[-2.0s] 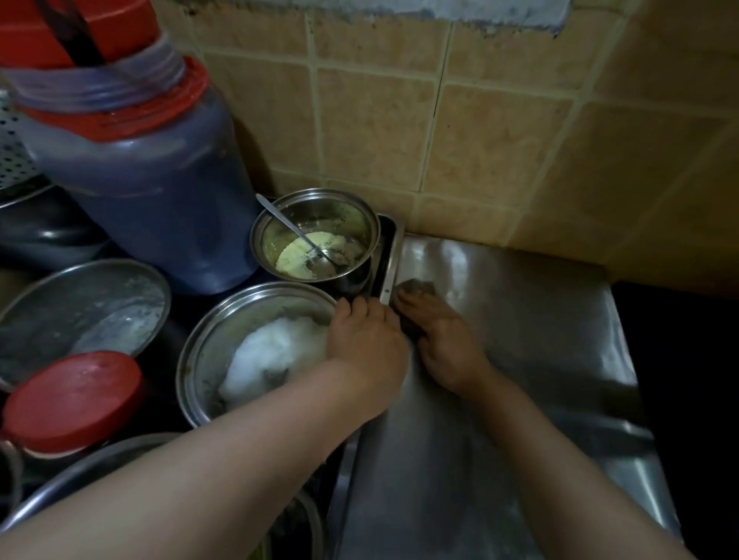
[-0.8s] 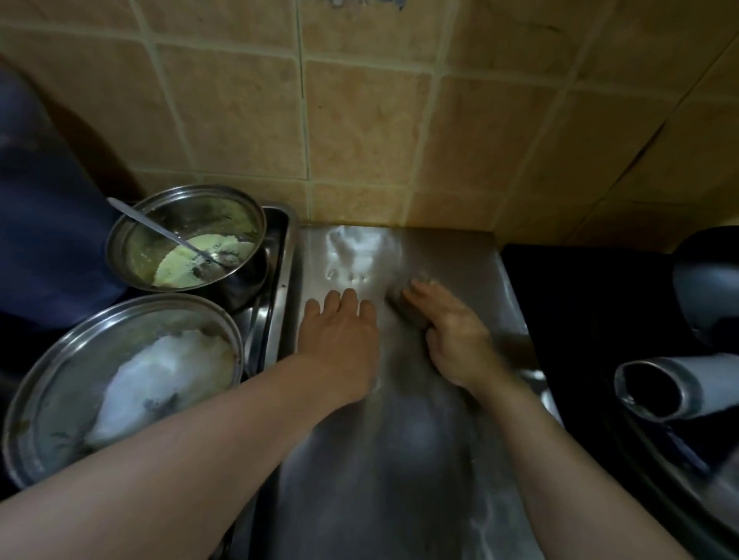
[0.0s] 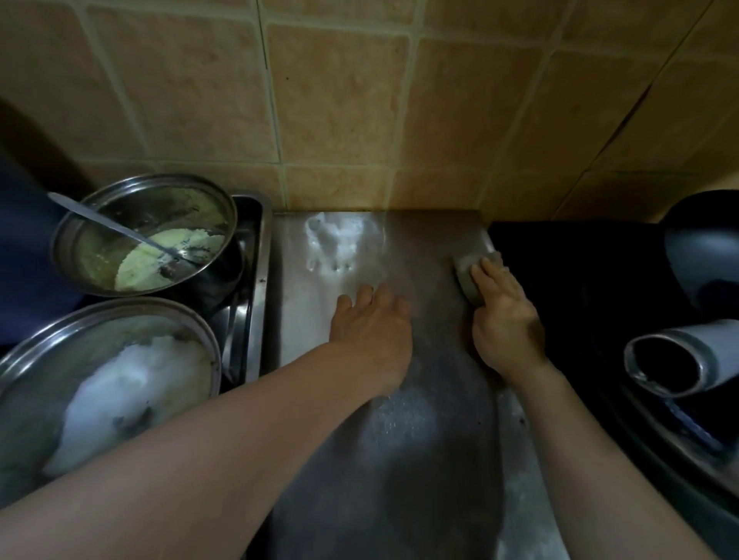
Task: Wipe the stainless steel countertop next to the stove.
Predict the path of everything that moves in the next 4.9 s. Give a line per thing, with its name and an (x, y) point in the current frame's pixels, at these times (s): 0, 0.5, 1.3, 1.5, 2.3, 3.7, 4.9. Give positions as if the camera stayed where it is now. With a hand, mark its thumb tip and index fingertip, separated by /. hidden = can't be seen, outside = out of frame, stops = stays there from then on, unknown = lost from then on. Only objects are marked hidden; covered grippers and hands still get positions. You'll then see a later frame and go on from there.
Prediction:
gray-brown cleaning cloth: (475, 275) (486, 312) (453, 336) (453, 334) (411, 354) (307, 381) (371, 422)
left hand: (384, 350)/(403, 289) (394, 404)/(418, 336) (380, 449)/(410, 361) (395, 441)/(418, 358) (374, 453)/(354, 375) (279, 550)/(244, 441) outside/(308, 533)
right hand: (481, 304)/(475, 270) (493, 359)/(487, 314) (468, 372)/(446, 313) (468, 375)/(443, 317) (430, 388)/(396, 339) (343, 403)/(292, 366) (412, 445)/(352, 403)

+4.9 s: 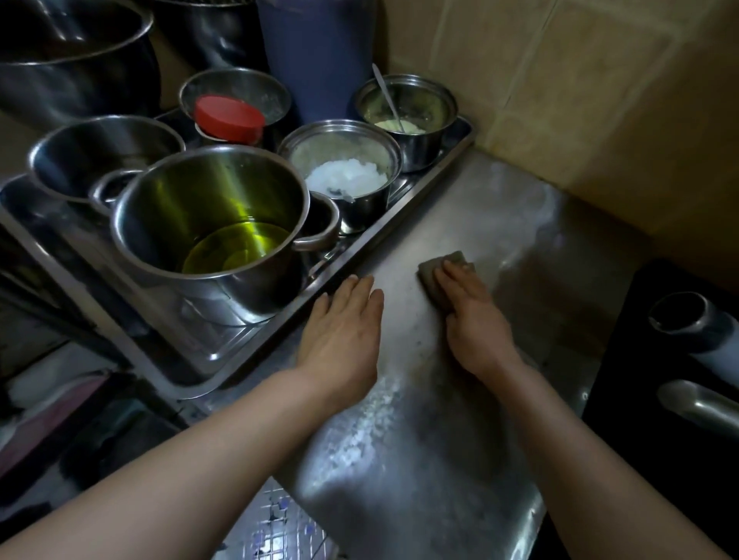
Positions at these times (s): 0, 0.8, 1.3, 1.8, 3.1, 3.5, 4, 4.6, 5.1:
gray-brown cleaning cloth: (441, 275) (471, 399) (482, 435) (424, 418) (320, 325) (299, 340) (251, 397) (224, 411) (322, 481)
left hand: (366, 341)/(378, 273) (410, 417)/(432, 355) (440, 459)/(445, 388) (369, 461)/(370, 384) (242, 413)/(236, 332) (193, 458)/(183, 371) (158, 509)/(157, 418) (162, 547)/(177, 455) outside/(266, 530)
right hand: (454, 308)/(439, 255) (509, 448)/(472, 380) (501, 500)/(472, 430) (452, 477)/(416, 414) (339, 351)/(317, 317) (306, 358)/(285, 320) (263, 433)/(245, 388) (232, 462)/(198, 412) outside/(309, 516)

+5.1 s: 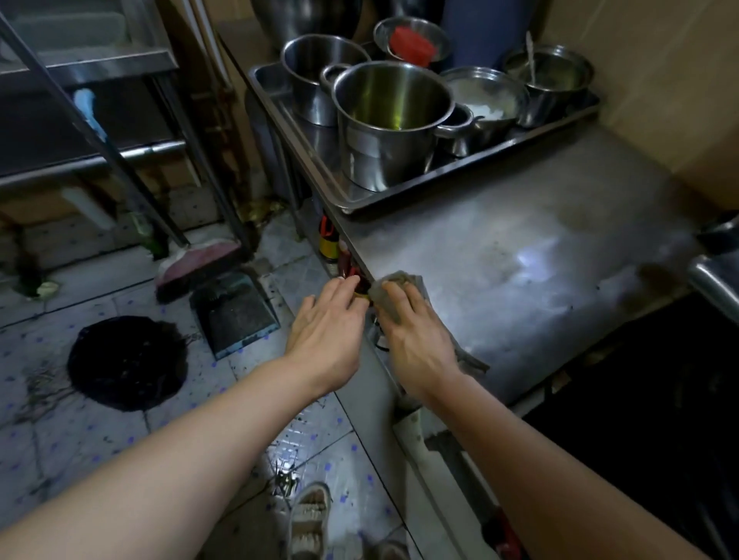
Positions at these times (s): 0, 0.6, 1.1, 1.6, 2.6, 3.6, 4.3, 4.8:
gray-brown cleaning cloth: (398, 293) (441, 358) (466, 402) (605, 316) (466, 407) (443, 268) (440, 259) (439, 255)
left hand: (349, 323)/(368, 283) (400, 385)/(417, 340) (448, 400)/(464, 348) (471, 367)/(495, 321) (388, 403)/(414, 354) (332, 275)/(346, 207) (341, 220)/(355, 173) (218, 206)/(210, 135)
right hand: (394, 344)/(382, 313) (432, 404)/(426, 388) (482, 459)/(462, 431) (579, 355)/(594, 314) (433, 465)/(453, 406) (433, 317)/(437, 255) (408, 246)/(426, 209) (266, 193)/(287, 141)

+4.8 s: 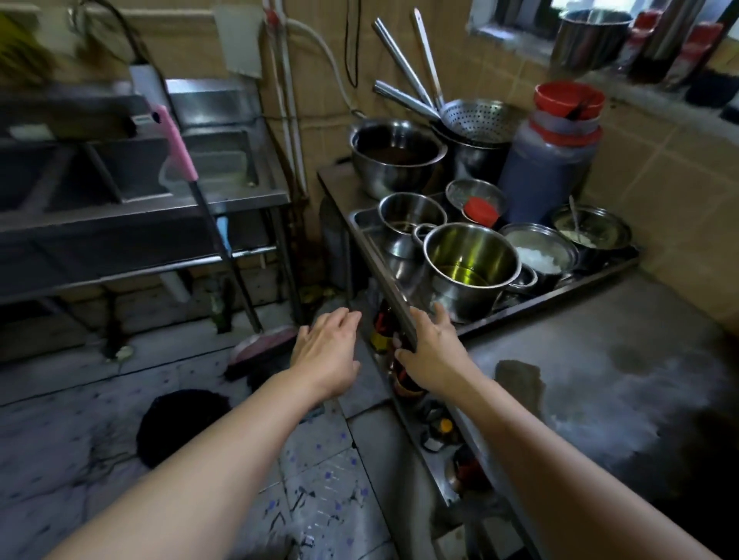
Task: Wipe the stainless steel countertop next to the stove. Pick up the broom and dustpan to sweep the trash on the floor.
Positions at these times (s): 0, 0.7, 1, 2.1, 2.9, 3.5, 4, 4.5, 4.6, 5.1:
pink-handled broom: (216, 237) (216, 237) (216, 237) (216, 237) (216, 237) (216, 237) (216, 237) (225, 224) (228, 226) (231, 245)
blue long-handled dustpan: (273, 376) (273, 376) (273, 376) (273, 376) (273, 376) (273, 376) (273, 376) (272, 374) (271, 375) (261, 387)
left hand: (361, 355)/(359, 300) (239, 277)/(216, 231) (215, 241)/(189, 205) (182, 195)/(191, 166) (168, 210)/(190, 184) (146, 216)/(174, 199) (193, 229)/(211, 217) (224, 241)/(240, 229) (227, 243)/(242, 234) (228, 261)/(237, 255)
right hand: (397, 347)/(410, 305) (268, 264)/(277, 224) (254, 233)/(254, 200) (234, 198)/(255, 180) (205, 227)/(238, 213) (173, 236)/(208, 228) (201, 219)/(230, 214) (215, 209)/(222, 212) (218, 212)/(225, 215) (225, 227)/(228, 229)

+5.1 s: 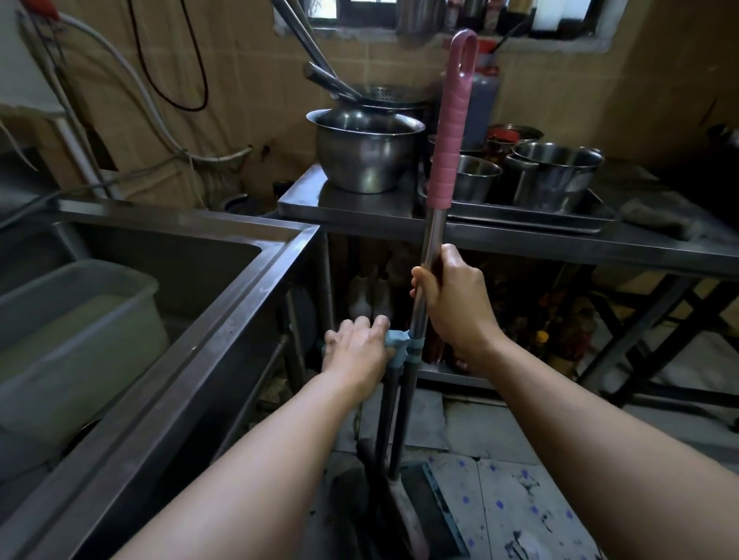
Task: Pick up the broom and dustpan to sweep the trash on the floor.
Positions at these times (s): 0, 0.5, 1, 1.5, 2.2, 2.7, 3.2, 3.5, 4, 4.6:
pink-handled broom: (424, 291) (439, 295) (455, 312) (482, 320) (534, 293) (579, 313) (624, 418) (609, 471) (687, 539) (706, 531)
blue long-handled dustpan: (418, 508) (424, 509) (412, 508) (427, 498) (459, 528) stops
left hand: (394, 339)/(381, 326) (404, 340)/(393, 326) (372, 349)/(360, 336) (382, 355)/(370, 346) (449, 263)/(421, 226) (529, 202)/(451, 139) (446, 367)/(462, 348) (633, 429)/(590, 485) outside outside
right hand: (415, 264)/(421, 264) (429, 262)/(442, 258) (442, 290)/(452, 286) (471, 296)/(481, 292) (521, 268)/(530, 252) (554, 298)/(559, 280) (594, 451)/(597, 412) (610, 505)/(613, 475) outside (613, 510)/(644, 489)

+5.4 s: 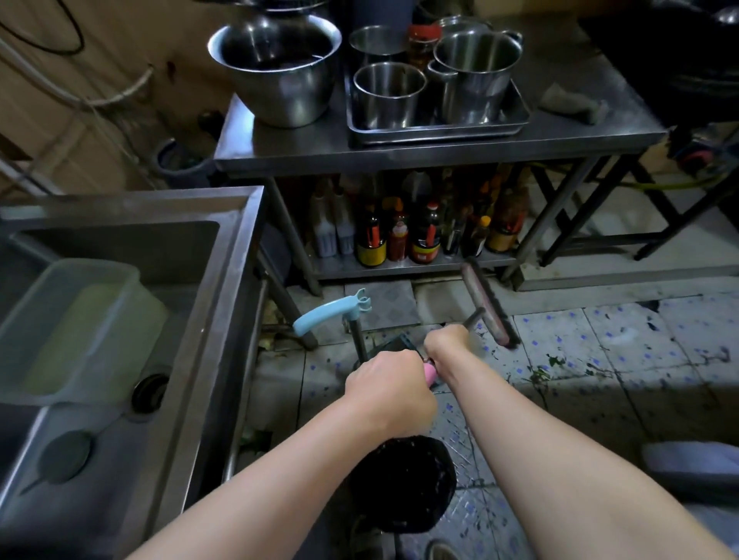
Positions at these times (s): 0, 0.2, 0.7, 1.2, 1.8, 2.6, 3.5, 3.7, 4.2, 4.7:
pink-handled broom: (455, 339) (451, 338) (448, 343) (458, 332) (479, 345) (459, 332) (564, 321) (612, 304) (687, 277) (738, 249)
blue long-handled dustpan: (393, 349) (393, 349) (393, 349) (393, 349) (393, 349) (390, 347) (491, 310) (554, 295) (663, 266) (696, 208)
left hand: (436, 365)/(416, 376) (407, 333)/(395, 335) (393, 308)/(383, 307) (425, 380)/(418, 374) (442, 394)/(435, 382) (367, 323)/(344, 298) (476, 280)/(469, 265) (535, 265)/(525, 246) (641, 234)/(624, 222) (698, 188)/(687, 177)
right hand: (434, 344)/(437, 339) (440, 339)/(449, 339) (436, 344)/(441, 344) (447, 337)/(453, 336) (460, 356)/(465, 352) (447, 335)/(450, 334) (554, 321)/(559, 322) (597, 305)/(601, 310) (672, 273)/(670, 282) (721, 243)/(717, 255)

